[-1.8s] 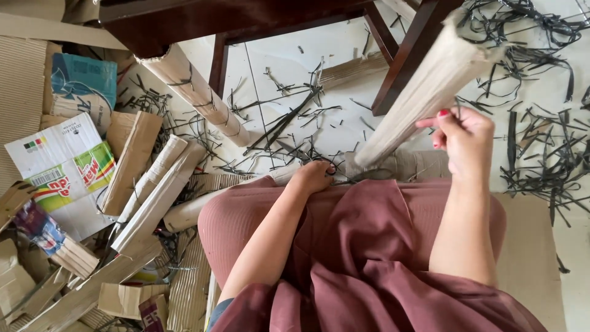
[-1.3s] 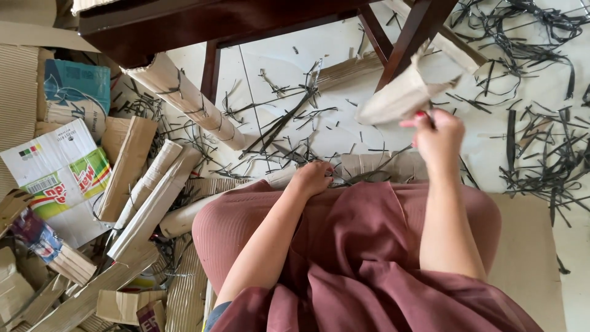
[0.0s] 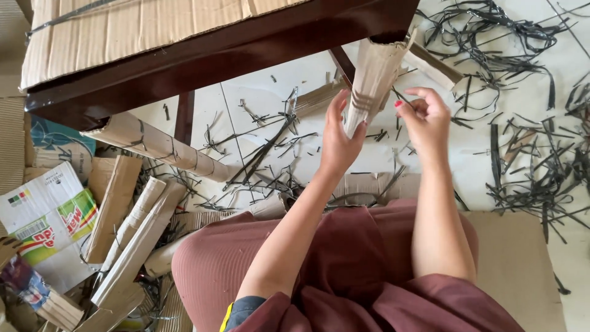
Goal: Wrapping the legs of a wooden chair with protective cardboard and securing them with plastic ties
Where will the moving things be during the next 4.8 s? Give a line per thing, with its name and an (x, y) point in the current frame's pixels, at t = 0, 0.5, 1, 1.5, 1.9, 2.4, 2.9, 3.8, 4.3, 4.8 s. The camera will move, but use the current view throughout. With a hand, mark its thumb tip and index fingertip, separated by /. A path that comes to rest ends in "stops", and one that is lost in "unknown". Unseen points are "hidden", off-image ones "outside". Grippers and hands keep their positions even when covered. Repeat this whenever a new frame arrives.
folded cardboard sleeve: (373, 83) (361, 84) stops
thin black plastic tie: (402, 97) (409, 125) (413, 104) (402, 72) (405, 66) (408, 58) (412, 50) (397, 70) (376, 79) (371, 69)
left hand: (363, 125)/(344, 92) (403, 132)/(404, 103) (355, 107)/(363, 104) (310, 87)/(313, 80) (346, 59)/(359, 55) (347, 67)/(345, 54) (327, 67)/(333, 72) (381, 76)/(390, 75) (372, 76)/(362, 75) (378, 85)/(377, 76)
right hand: (398, 102)/(404, 93) (424, 127)/(416, 130) (478, 100)/(476, 98) (494, 62)/(497, 56) (420, 53)/(418, 54) (410, 56)/(407, 61) (418, 52)/(416, 47) (389, 82)/(388, 89) (379, 72)/(381, 80) (387, 73)/(382, 80)

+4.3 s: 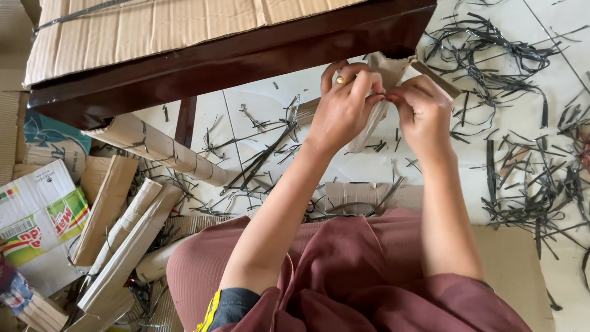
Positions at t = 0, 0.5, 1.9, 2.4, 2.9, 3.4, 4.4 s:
thin black plastic tie: (385, 95) (380, 86) (389, 82) (410, 89) (411, 89) (404, 87) (402, 78)
left hand: (382, 92)/(373, 91) (388, 101)/(388, 93) (372, 92)/(376, 86) (396, 85)/(402, 81) (383, 88)/(403, 83) (392, 78)/(394, 85) (385, 84)/(387, 88)
right hand: (389, 88)/(390, 96) (396, 90)/(392, 97) (404, 64)/(402, 59) (406, 63)/(401, 67) (420, 99)/(415, 104) (403, 83)/(414, 80) (398, 86)/(393, 91)

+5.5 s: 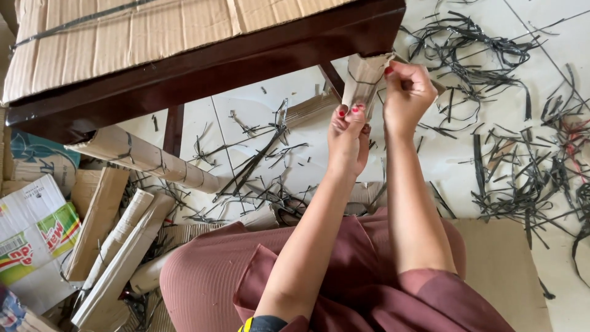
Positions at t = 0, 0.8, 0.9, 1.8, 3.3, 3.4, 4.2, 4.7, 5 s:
thin black plastic tie: (367, 83) (361, 82) (361, 82) (361, 82) (376, 74) (368, 78) (356, 85) stops
black-handled scissors: (286, 208) (286, 208) (286, 208) (277, 175) (406, 161) (407, 162) (404, 160) (400, 157) (399, 157)
left hand: (358, 110)/(348, 116) (284, 157)/(287, 153) (266, 167)/(268, 161) (257, 179)/(260, 190) (361, 81)/(387, 73) (363, 77)/(388, 75) (358, 89)/(359, 86) (359, 85)/(364, 90) (356, 95)/(353, 90)
right hand: (392, 69)/(390, 65) (313, 158)/(308, 165) (296, 169)/(296, 178) (289, 199)/(293, 191) (396, 198)/(389, 191) (403, 197)/(388, 188) (399, 188)/(390, 187) (394, 183)/(388, 187) (394, 182)/(386, 187)

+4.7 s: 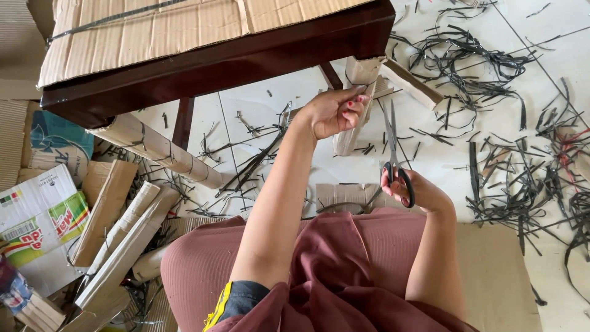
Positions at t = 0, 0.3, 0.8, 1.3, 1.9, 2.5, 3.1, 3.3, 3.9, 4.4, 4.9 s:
black-handled scissors: (394, 160) (393, 159) (392, 160) (390, 163) (387, 144) (350, 178) (340, 189) (337, 189) (345, 194) stops
thin black plastic tie: hidden hidden hidden hidden hidden hidden (304, 151) (318, 149) (335, 129) (422, 99) (377, 96)
left hand: (358, 91)/(362, 96) (355, 100)/(352, 96) (366, 93)/(353, 79) (366, 95)/(368, 91) (344, 106)/(350, 106) (293, 167)/(294, 156) (315, 181)/(310, 167) (314, 167)/(315, 159) (324, 143)/(331, 124) (317, 127)/(312, 111) (343, 90)/(338, 68)
right hand: (387, 183)/(383, 189) (387, 182)/(381, 189) (379, 187)/(382, 190) (388, 195)/(379, 191) (404, 158)/(390, 173) (360, 194)/(365, 201) (350, 212)/(358, 209) (345, 204)/(347, 200) (347, 151)/(348, 144) (437, 119)/(440, 112) (389, 93)/(390, 90)

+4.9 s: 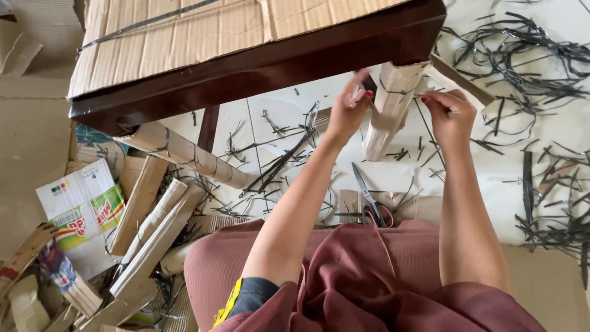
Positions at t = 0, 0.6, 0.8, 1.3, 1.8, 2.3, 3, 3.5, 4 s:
thin black plastic tie: (410, 98) (401, 122) (398, 133) (396, 130) (384, 134) (385, 138) (388, 116) (390, 113) (411, 113)
left hand: (371, 92)/(366, 68) (352, 138)/(354, 141) (392, 143)/(392, 143) (396, 134)/(395, 124) (384, 138)/(391, 108) (384, 145)/(386, 130) (381, 145)/(380, 152) (402, 140)/(406, 140) (398, 123)/(411, 116)
right hand: (424, 95)/(425, 92) (406, 126)/(407, 121) (406, 131)/(405, 129) (398, 129)/(400, 131) (390, 132)/(386, 134) (392, 139)/(388, 137) (408, 107)/(406, 107) (400, 107)/(402, 106) (413, 120)/(413, 122)

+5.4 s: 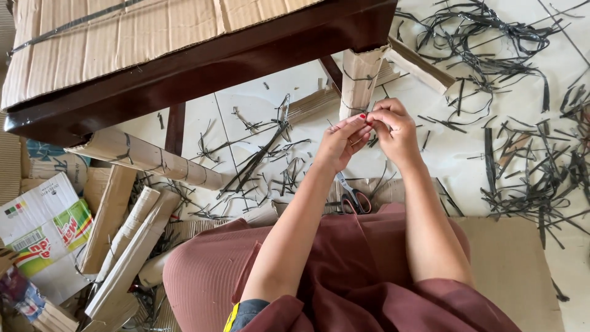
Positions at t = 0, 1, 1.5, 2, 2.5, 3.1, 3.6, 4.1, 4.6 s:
black-handled scissors: (349, 192) (349, 192) (349, 192) (349, 192) (343, 189) (358, 175) (376, 158) (373, 151) (344, 174)
thin black plastic tie: (360, 111) (358, 111) (361, 108) (358, 112) (350, 111) (349, 110) (345, 112) (346, 111) (349, 108)
left hand: (362, 117)/(364, 117) (367, 122)/(367, 119) (343, 114)/(348, 115) (369, 120)/(367, 118) (349, 123)/(353, 124) (345, 125)/(348, 123) (336, 130)/(341, 123) (334, 130)/(343, 125) (301, 156)/(307, 148)
right hand: (368, 116)/(368, 119) (369, 120)/(371, 123) (391, 103)/(387, 100) (366, 142)/(365, 136) (345, 189)/(356, 195) (370, 183)/(376, 186) (391, 169)/(390, 174) (381, 157)/(391, 170) (352, 183)/(359, 193)

